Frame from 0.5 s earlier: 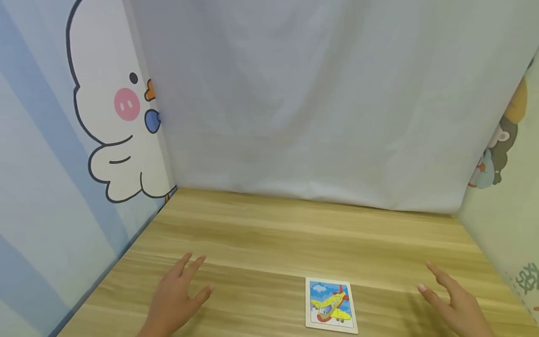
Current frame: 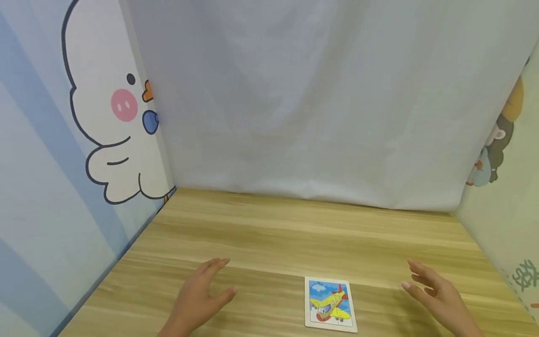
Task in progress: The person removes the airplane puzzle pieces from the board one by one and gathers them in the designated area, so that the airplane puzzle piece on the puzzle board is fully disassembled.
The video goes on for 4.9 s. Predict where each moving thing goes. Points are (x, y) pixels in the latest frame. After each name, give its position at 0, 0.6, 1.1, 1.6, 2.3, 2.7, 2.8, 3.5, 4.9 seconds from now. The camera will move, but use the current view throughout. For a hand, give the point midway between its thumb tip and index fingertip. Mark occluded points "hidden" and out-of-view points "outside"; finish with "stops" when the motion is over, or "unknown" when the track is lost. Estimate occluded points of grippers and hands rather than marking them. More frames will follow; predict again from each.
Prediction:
left hand: (233, 267) (248, 272) (257, 281) (276, 283) (310, 307) (316, 313) (318, 313) (323, 318) (321, 327)
right hand: (394, 263) (372, 269) (358, 268) (344, 268) (320, 276) (312, 279) stops

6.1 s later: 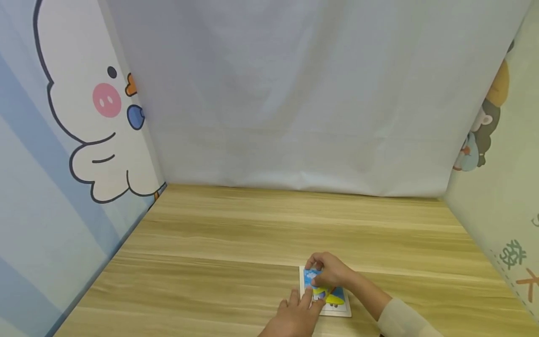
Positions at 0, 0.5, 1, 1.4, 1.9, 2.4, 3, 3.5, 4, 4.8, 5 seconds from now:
blue corner puzzle piece with cloud: (311, 276) (311, 275) (314, 270) (313, 269) (329, 265) (345, 261) (354, 253) stops
right hand: (305, 270) (304, 267) (306, 262) (305, 260) (320, 256) (335, 251) (346, 244) stops

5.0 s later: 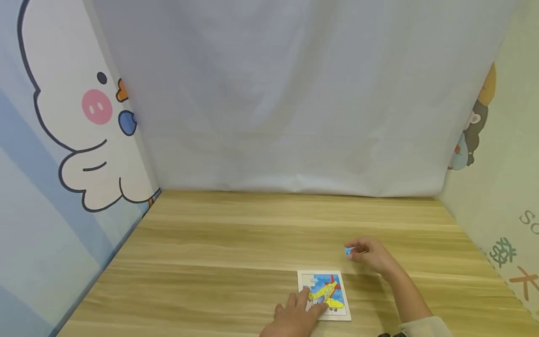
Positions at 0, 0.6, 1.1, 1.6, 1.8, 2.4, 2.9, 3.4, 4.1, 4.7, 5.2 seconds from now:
left hand: (320, 315) (330, 313) (329, 321) (330, 320) (330, 320) (330, 322) (329, 321) stops
right hand: (339, 245) (322, 254) (312, 269) (312, 273) (313, 274) (314, 275) (314, 274) stops

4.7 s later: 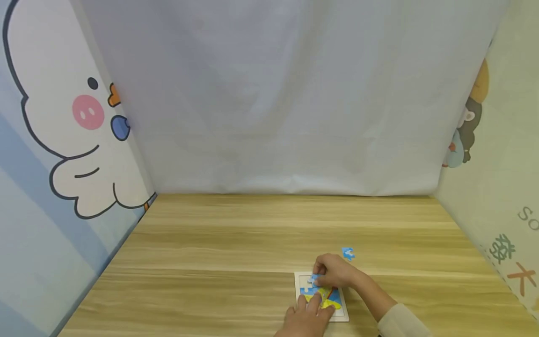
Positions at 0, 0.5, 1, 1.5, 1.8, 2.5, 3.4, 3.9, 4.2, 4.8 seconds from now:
blue sky edge puzzle piece: (316, 279) (317, 278) (316, 278) (316, 279) (316, 281) (316, 278) (343, 273) (355, 266) (362, 263) (371, 255)
right hand: (309, 273) (309, 274) (308, 274) (308, 275) (310, 273) (311, 269) (338, 264) (350, 257) (356, 255) (366, 246)

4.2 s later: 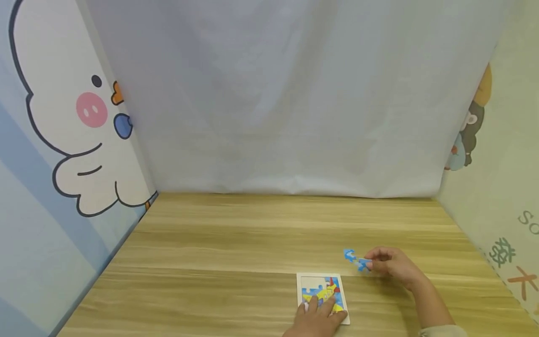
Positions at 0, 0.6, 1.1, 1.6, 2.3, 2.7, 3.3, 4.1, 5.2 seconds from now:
blue sky edge puzzle piece: (364, 265) (374, 257) stops
right hand: (357, 256) (367, 248) (365, 246) (364, 247) (365, 245) (359, 249) (351, 252) (327, 265) (323, 277)

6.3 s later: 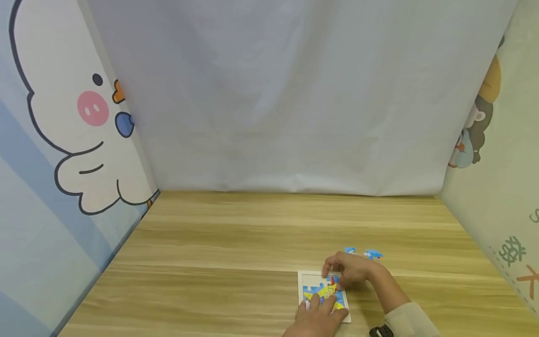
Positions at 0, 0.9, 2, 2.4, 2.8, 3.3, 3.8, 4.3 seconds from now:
puzzle piece with red and yellow airplane tail: (334, 282) (333, 280) (337, 269) (338, 270) (343, 271) (361, 272) (378, 267) (394, 262)
right hand: (326, 276) (325, 271) (327, 258) (326, 256) (334, 259) (351, 259) (365, 252) (381, 249)

